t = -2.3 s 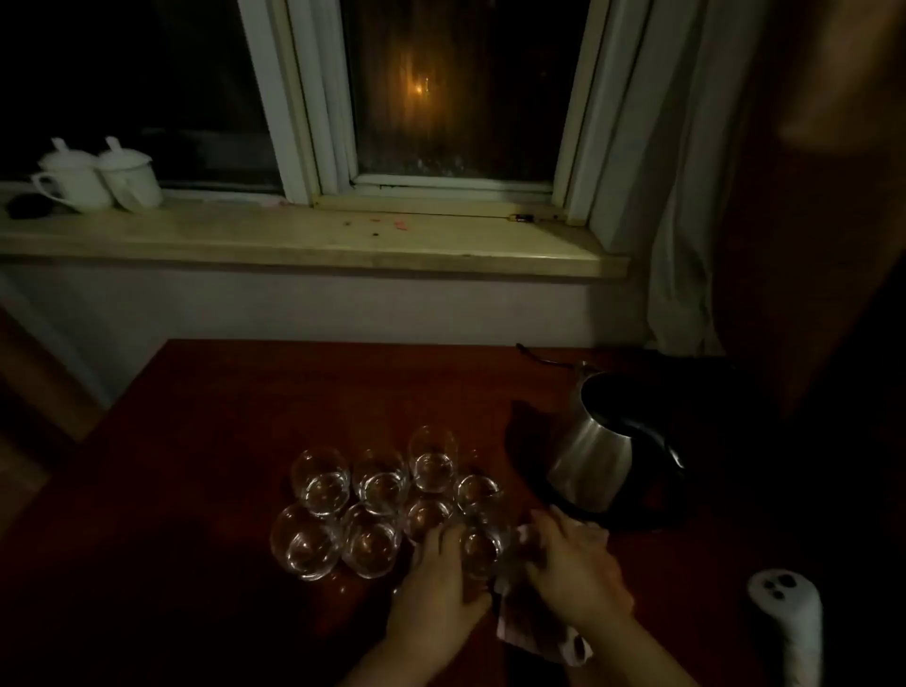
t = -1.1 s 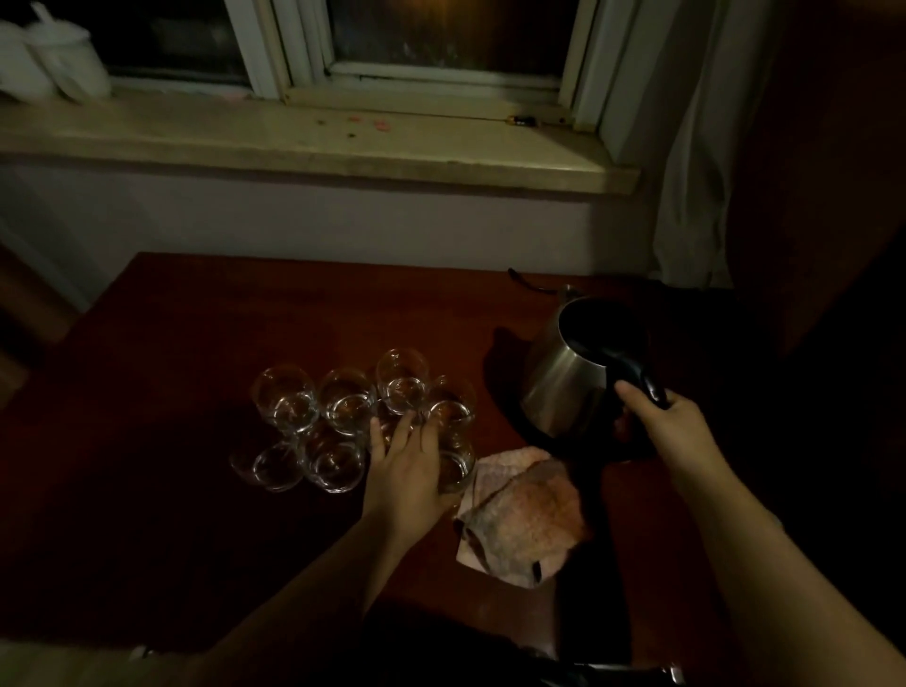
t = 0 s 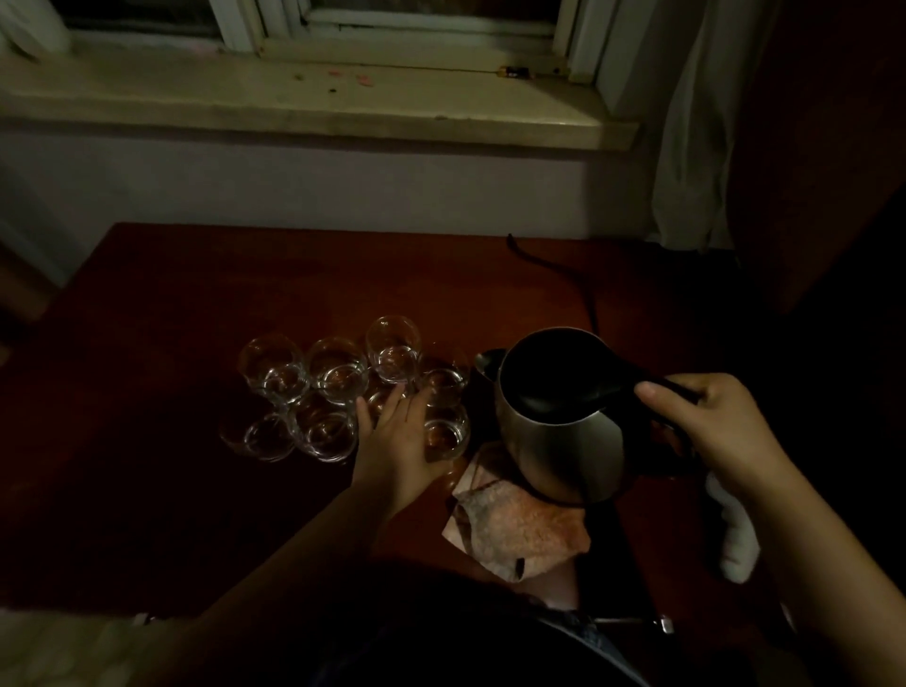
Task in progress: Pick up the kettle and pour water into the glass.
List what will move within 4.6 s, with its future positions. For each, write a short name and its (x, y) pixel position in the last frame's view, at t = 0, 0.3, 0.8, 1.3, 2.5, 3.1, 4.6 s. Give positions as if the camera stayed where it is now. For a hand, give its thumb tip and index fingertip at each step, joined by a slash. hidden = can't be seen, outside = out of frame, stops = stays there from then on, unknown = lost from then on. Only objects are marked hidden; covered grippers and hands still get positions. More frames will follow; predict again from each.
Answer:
stainless steel kettle: (566, 414) (567, 427) (565, 431) (568, 431) (592, 418) (598, 369) (580, 331)
small clear glass: (444, 429) (447, 430) (450, 429) (451, 430) (450, 429) (449, 430) (476, 278)
left hand: (459, 450)/(425, 376) (460, 451)/(428, 378) (462, 448)/(425, 381) (461, 450)/(425, 381) (464, 451)/(427, 379) (467, 448)/(428, 384) (503, 300)/(463, 247)
right hand: (634, 393)/(628, 414) (637, 409)/(628, 412) (609, 398)/(633, 421) (615, 402)/(637, 421) (691, 409)/(657, 410) (701, 370)/(673, 419) (648, 331)/(630, 380)

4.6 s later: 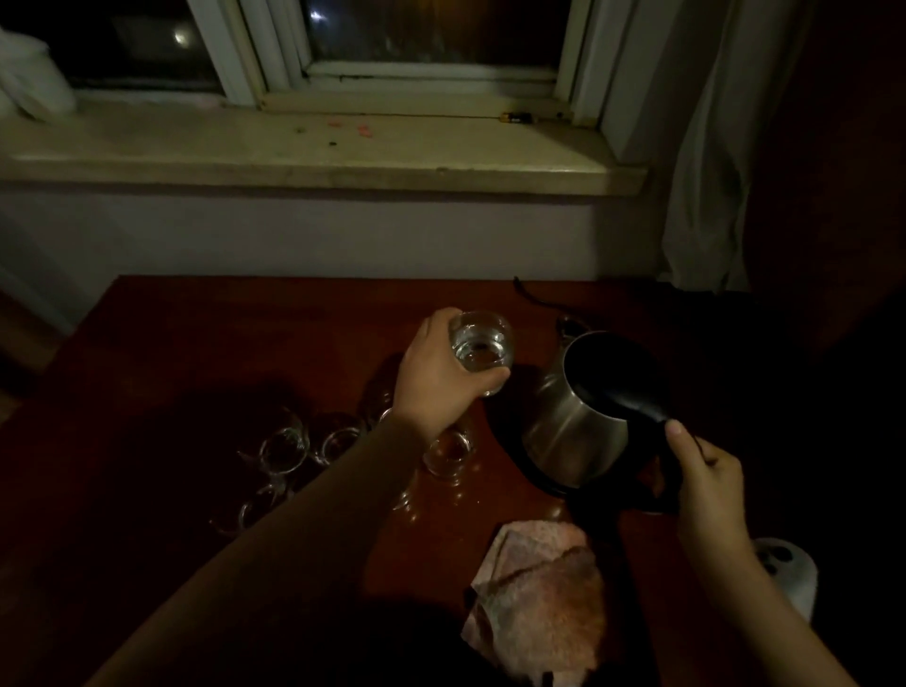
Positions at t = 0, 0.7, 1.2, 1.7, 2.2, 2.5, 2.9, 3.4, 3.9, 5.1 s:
stainless steel kettle: (595, 411) (591, 401) (596, 409) (599, 422) (607, 431) (611, 446) (620, 473) (618, 463) (620, 462) (619, 426)
small clear glass: (481, 344) (457, 345) stops
small clear glass: (449, 449) (449, 449) (449, 449) (449, 449) (481, 420) (479, 427) (484, 437) (485, 436) (483, 436) (496, 419)
left hand: (510, 372)/(466, 313) (469, 363)/(444, 316) (488, 402)/(459, 333) (466, 467)/(441, 386) (506, 445)/(455, 371) (499, 451)/(462, 377) (500, 470)/(467, 389) (505, 468)/(465, 391) (506, 463)/(464, 392) (504, 442)/(477, 387)
right hand: (671, 420)/(652, 465) (658, 433)/(631, 450) (644, 441)/(639, 446) (693, 407)/(654, 454) (705, 375)/(705, 442) (694, 368)/(718, 443) (682, 398)/(719, 450) (668, 371)/(731, 443) (673, 381)/(718, 434) (779, 402)/(708, 455)

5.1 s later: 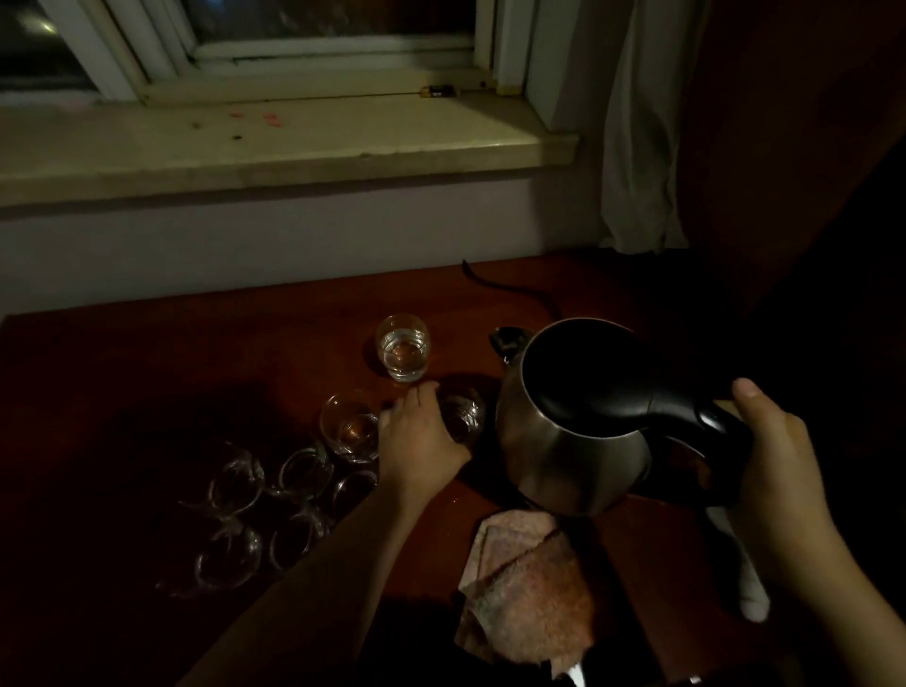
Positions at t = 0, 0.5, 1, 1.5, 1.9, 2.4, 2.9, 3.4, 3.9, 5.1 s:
stainless steel kettle: (583, 414) (564, 407) (531, 431) (540, 472) (574, 488) (588, 510) (587, 512) (592, 520) (582, 517) (551, 487)
small clear glass: (460, 416) (461, 369) (452, 376) stops
small clear glass: (351, 426) (351, 426) (358, 424) (366, 422) (429, 421) (442, 452) (436, 457) (433, 454) (426, 455) (408, 431)
left hand: (472, 438)/(436, 384) (435, 393)/(437, 345) (403, 408)/(361, 355) (388, 429)/(332, 390) (459, 435)/(406, 374) (461, 477)/(410, 406) (455, 483)/(404, 413) (450, 483)/(401, 414) (444, 484)/(394, 416) (437, 452)/(371, 395)
right hand: (738, 375)/(671, 426) (697, 396)/(649, 434) (667, 429)/(622, 485) (686, 457)/(644, 514) (724, 441)/(700, 510) (677, 405)/(691, 496) (635, 404)/(663, 476) (625, 404)/(683, 489) (605, 401)/(658, 480) (615, 394)/(643, 471)

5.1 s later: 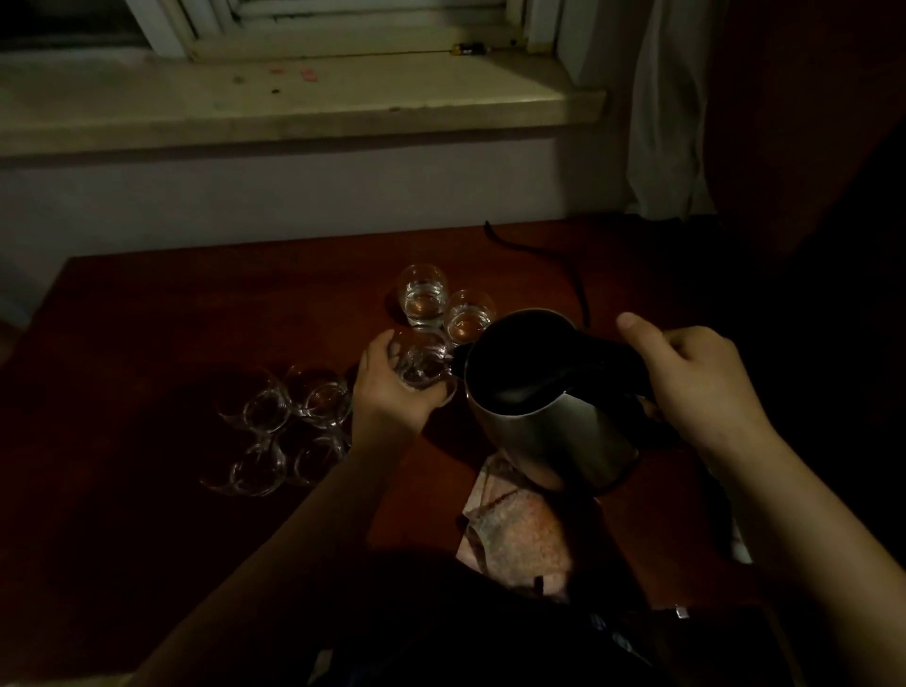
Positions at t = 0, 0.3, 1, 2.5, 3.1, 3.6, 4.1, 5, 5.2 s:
stainless steel kettle: (548, 399) (548, 392) (518, 372) (542, 399) (550, 396) (559, 396) (556, 374) (538, 371) (530, 370)
small clear glass: (422, 360) (404, 339) (391, 334) (384, 330) stops
small clear glass: (370, 430) (370, 430) (370, 430) (423, 391) (416, 392) (413, 386) (433, 367) (428, 344) (428, 343)
left hand: (448, 383)/(390, 330) (431, 359)/(386, 314) (411, 347)/(366, 313) (442, 417)/(397, 348) (447, 411)/(396, 353) (445, 407)/(390, 355) (440, 394)/(408, 336) (413, 376)/(399, 309) (424, 378)/(400, 308)
right hand: (611, 310)/(635, 391) (603, 308)/(628, 389) (589, 315)/(611, 391) (579, 287)/(628, 370) (576, 283)/(632, 363) (602, 289)/(645, 370) (672, 287)/(644, 368) (640, 302)/(618, 382) (629, 308)/(619, 388)

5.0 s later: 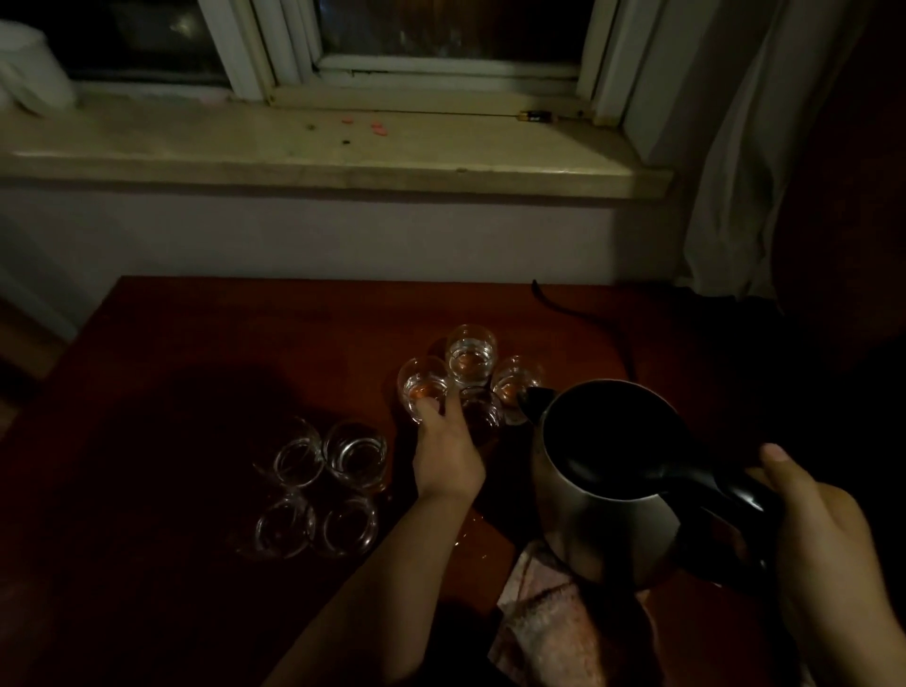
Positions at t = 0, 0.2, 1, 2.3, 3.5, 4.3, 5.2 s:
stainless steel kettle: (613, 482) (606, 481) (519, 507) (567, 504) (558, 499) (527, 489) (503, 495)
small clear glass: (357, 455) (357, 455) (367, 456) (407, 469) (405, 467) (377, 425) (366, 372)
left hand: (456, 445)/(449, 373) (468, 449)/(450, 373) (390, 455)/(338, 415) (433, 499)/(384, 420) (431, 500)/(387, 429) (406, 458)/(359, 398) (378, 383)/(326, 341)
right hand: (749, 435)/(701, 504) (744, 448)/(701, 510) (642, 455)/(617, 506) (572, 372)/(634, 456) (546, 373)/(615, 443) (617, 430)/(617, 489) (591, 456)/(608, 532)

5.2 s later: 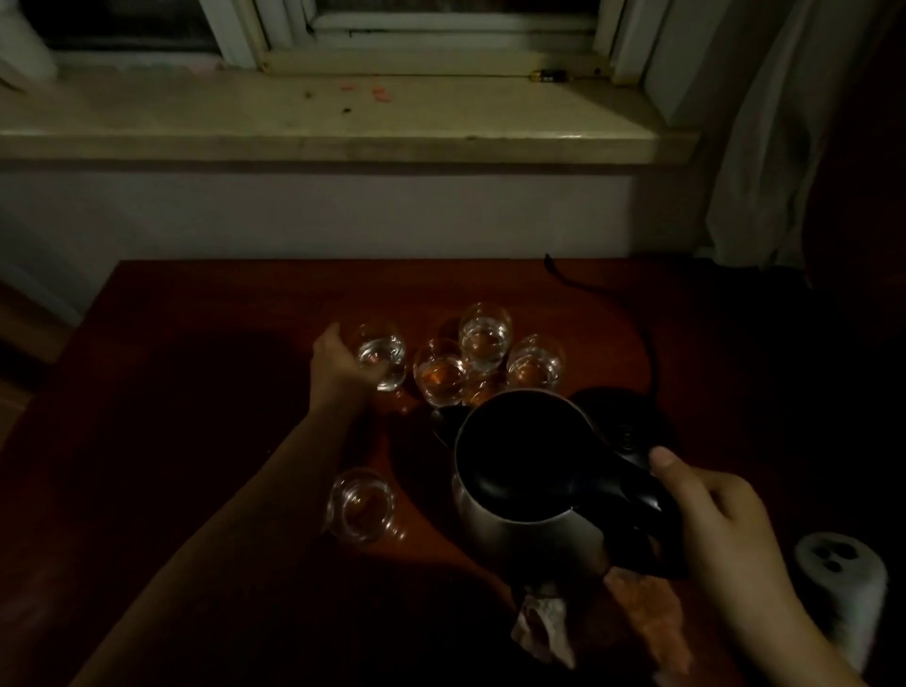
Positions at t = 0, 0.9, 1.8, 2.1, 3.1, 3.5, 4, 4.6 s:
stainless steel kettle: (531, 484) (554, 497) (652, 489) (653, 490) (626, 490) (590, 503) (512, 488) (503, 504)
small clear glass: hidden (362, 423) (466, 450) (460, 450) (438, 441) (388, 412) (392, 408) (386, 414)
left hand: (391, 366)/(336, 324) (398, 433)/(324, 376) (495, 487)/(444, 406) (488, 489)/(443, 411) (471, 483)/(421, 413) (419, 442)/(372, 396) (406, 400)/(400, 397) (397, 535)/(343, 450)
right hand: (630, 447)/(640, 519) (620, 386)/(639, 479) (628, 353)/(707, 427) (622, 364)/(708, 428) (630, 386)/(695, 443) (677, 423)/(697, 505) (606, 444)/(638, 542) (590, 500)/(575, 520)

